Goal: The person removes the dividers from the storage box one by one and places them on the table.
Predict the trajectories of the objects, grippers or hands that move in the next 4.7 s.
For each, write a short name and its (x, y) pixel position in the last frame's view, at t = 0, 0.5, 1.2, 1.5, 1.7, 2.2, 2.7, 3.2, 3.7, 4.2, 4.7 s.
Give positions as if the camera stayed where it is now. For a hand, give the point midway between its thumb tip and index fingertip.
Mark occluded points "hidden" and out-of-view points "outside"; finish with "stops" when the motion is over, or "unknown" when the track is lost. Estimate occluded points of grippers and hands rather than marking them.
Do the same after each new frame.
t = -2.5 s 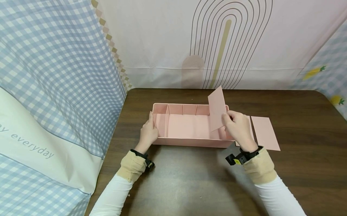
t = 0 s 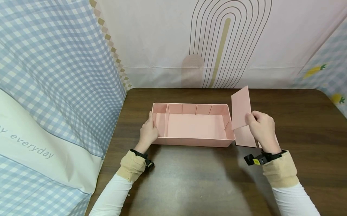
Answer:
pink plastic divider: (241, 108) (244, 109) (251, 109) (254, 108) (257, 107) (264, 106) (269, 107) (274, 108) (278, 109) (279, 111) (280, 113)
right hand: (252, 119) (255, 120) (262, 120) (265, 120) (268, 118) (275, 118) (282, 120) (287, 121) (292, 123) (292, 124) (294, 126)

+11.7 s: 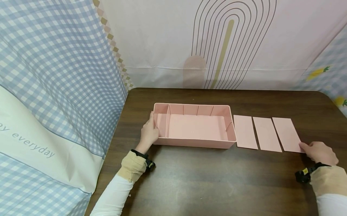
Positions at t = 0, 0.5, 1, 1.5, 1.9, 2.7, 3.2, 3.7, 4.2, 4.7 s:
right hand: (307, 147) (308, 146) (303, 143) (298, 140) (292, 136) (282, 130) (277, 130) (272, 131) (269, 131) (265, 130)

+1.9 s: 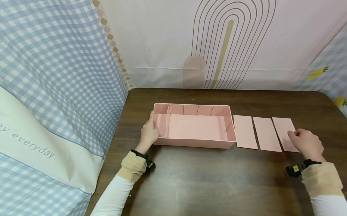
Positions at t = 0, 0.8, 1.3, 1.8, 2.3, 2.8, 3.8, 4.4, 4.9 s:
right hand: (292, 136) (281, 130) (277, 130) (272, 131) (269, 130) (264, 130) (256, 129) (250, 128) (245, 128)

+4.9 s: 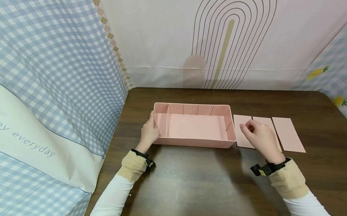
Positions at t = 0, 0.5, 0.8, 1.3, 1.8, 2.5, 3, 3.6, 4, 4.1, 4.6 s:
right hand: (245, 128) (238, 129) (234, 130) (228, 131) (222, 132) (215, 130) (206, 132) (199, 132) (195, 133) (193, 134) (188, 135)

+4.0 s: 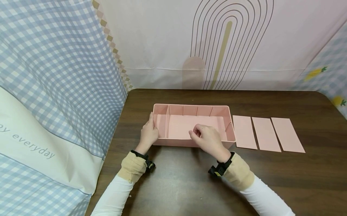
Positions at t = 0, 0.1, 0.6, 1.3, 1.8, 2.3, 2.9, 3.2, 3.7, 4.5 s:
right hand: (194, 134) (193, 135) (187, 135) (181, 135) (176, 136) (173, 136) (172, 137) (171, 137) (170, 137) (168, 136)

